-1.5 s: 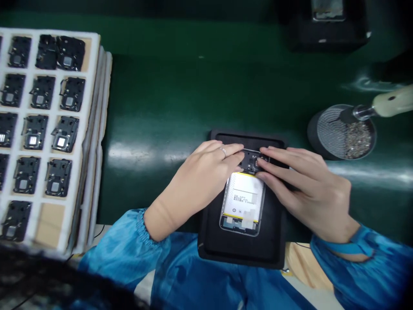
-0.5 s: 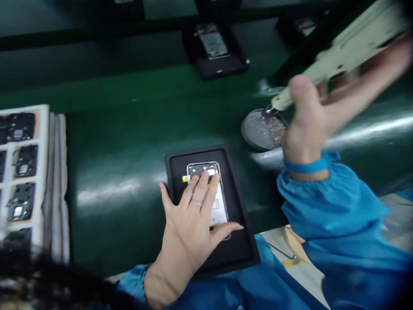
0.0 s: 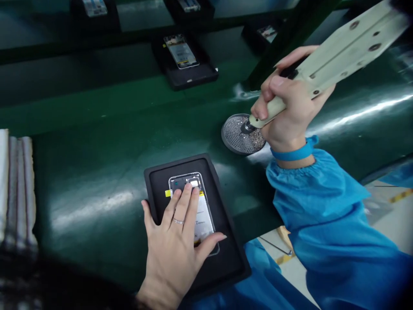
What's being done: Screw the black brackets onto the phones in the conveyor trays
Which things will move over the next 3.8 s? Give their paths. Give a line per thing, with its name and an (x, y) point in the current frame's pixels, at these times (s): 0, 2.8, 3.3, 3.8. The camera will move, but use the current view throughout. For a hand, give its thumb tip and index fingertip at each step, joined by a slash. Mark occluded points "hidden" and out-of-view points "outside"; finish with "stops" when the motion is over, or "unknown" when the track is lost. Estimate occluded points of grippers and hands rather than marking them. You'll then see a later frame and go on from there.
black tray with open phone: (194, 222) (194, 222) (198, 237) (102, 151)
cream electric screwdriver: (329, 62) hidden (216, 168) (273, 145)
black phone bracket: (185, 184) (185, 184) (185, 195) (93, 126)
left hand: (217, 226)/(202, 184) (224, 232)/(205, 196) (253, 287)/(218, 228) (137, 175)/(142, 161)

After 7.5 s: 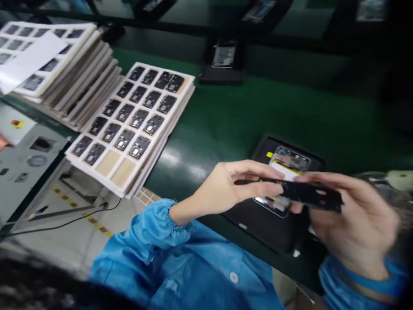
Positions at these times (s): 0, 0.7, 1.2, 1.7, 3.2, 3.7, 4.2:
black tray with open phone: (276, 194) (280, 187) (257, 213) (269, 210) stops
black phone bracket: (311, 195) (352, 166) (287, 176) (286, 178) stops
left hand: (301, 209)/(279, 184) (279, 250)/(287, 229) (235, 249)/(245, 262) (269, 208)/(268, 188) (273, 205)/(270, 185) (279, 217)/(276, 189) (286, 222)/(270, 185)
right hand: (330, 198)/(315, 172) (358, 177)/(345, 171) (299, 181)/(295, 175) (298, 184)/(297, 179) stops

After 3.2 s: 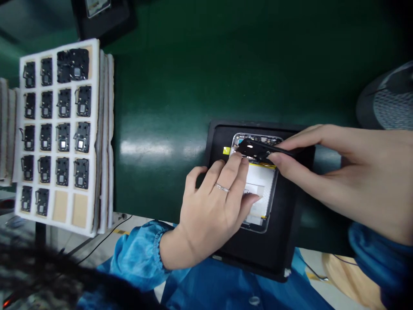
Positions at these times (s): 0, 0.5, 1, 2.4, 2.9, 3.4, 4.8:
left hand: (254, 189)/(245, 161) (266, 199)/(254, 163) (275, 208)/(245, 160) (266, 201)/(243, 160) (253, 195)/(244, 160) (257, 205)/(257, 164) (236, 154)/(241, 139)

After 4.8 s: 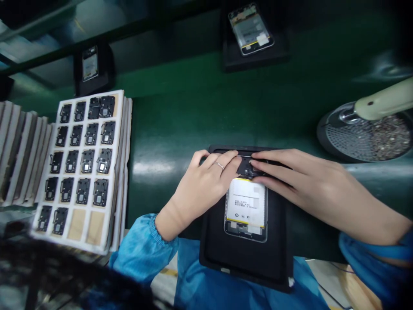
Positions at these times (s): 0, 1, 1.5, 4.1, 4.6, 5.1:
cream electric screwdriver: (386, 101) (386, 101) hidden hidden hidden (351, 164)
left hand: (235, 172)/(238, 160) (247, 191)/(253, 168) (272, 207)/(257, 168) (280, 214)/(257, 177) (279, 215)/(258, 177) (278, 228)/(251, 179)
right hand: (263, 186)/(253, 164) (262, 198)/(254, 167) unknown

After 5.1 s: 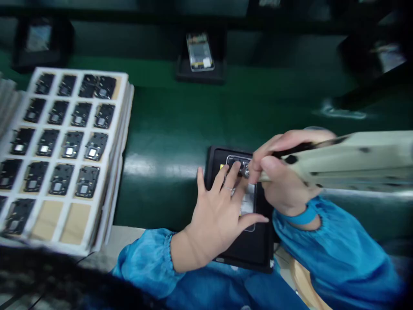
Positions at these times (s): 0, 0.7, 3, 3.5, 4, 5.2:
black tray with open phone: (240, 207) (246, 157) hidden hidden hidden hidden
black tray with open phone: (201, 54) (201, 54) (201, 54) (201, 54) (201, 54) (242, 205)
cream electric screwdriver: (336, 162) outside hidden hidden (340, 160) hidden
black phone bracket: (239, 166) (251, 123) hidden hidden hidden hidden
black phone bracket: (86, 182) (86, 182) (97, 183) (83, 177) (267, 183) (238, 182)
left hand: (267, 219)/(246, 177) (240, 194)/(251, 182) (96, 197)/(89, 188) (67, 194)/(56, 174) (258, 198)/(250, 171) (254, 250)/(259, 252)
right hand: (262, 160)/(271, 149) outside unknown

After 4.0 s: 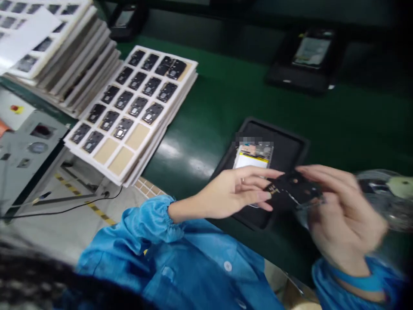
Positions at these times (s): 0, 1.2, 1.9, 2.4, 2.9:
black tray with open phone: (259, 171) (257, 208) (262, 201) stops
black phone bracket: (294, 191) (262, 181) stops
left hand: (276, 200)/(279, 177) (251, 242)/(254, 249) (249, 201)/(254, 193) (253, 206)/(253, 192) (258, 208)/(254, 192)
right hand: (318, 200)/(301, 173) (274, 188)/(262, 169) (275, 187)/(263, 170) (276, 186)/(265, 171) (278, 187)/(268, 170)

